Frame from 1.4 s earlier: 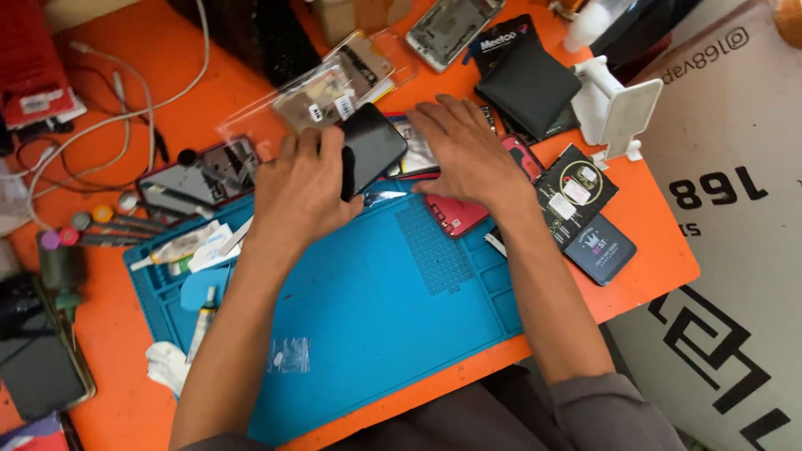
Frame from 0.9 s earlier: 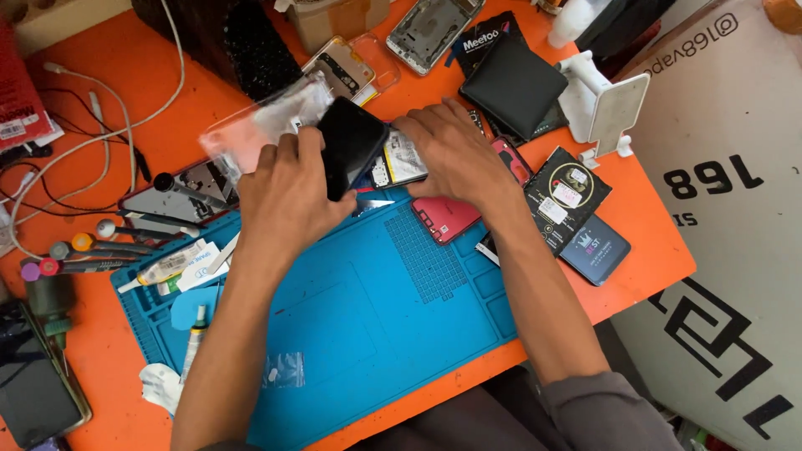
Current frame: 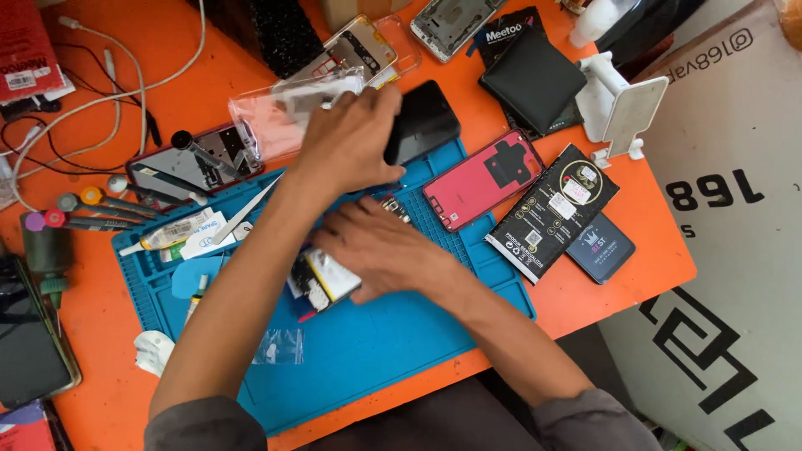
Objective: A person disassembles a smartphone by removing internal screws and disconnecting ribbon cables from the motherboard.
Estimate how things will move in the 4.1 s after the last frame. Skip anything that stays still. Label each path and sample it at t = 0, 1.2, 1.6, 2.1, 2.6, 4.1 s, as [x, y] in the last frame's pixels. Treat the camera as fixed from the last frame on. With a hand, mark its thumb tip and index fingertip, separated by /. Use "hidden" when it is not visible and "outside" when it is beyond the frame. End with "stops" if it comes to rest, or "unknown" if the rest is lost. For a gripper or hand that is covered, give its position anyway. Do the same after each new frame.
black phone screen: [411, 123] [386, 149] stops
opened smartphone with exposed battery and blue-red backing pack: [345, 257] [342, 261] [345, 243] [334, 269] [314, 290] [323, 290]
slim black and silver tool: hidden hidden hidden [269, 254] [248, 237] [266, 226]
left hand: [396, 174]/[388, 112] [267, 269]/[269, 253] [297, 284]/[295, 261] [266, 270]/[258, 262] [247, 255]/[236, 250] [332, 321]/[302, 267]
right hand: [353, 300]/[315, 239] [359, 298]/[318, 237] [359, 284]/[325, 213] [346, 306]/[310, 241] [325, 329]/[292, 270] [336, 327]/[313, 266]

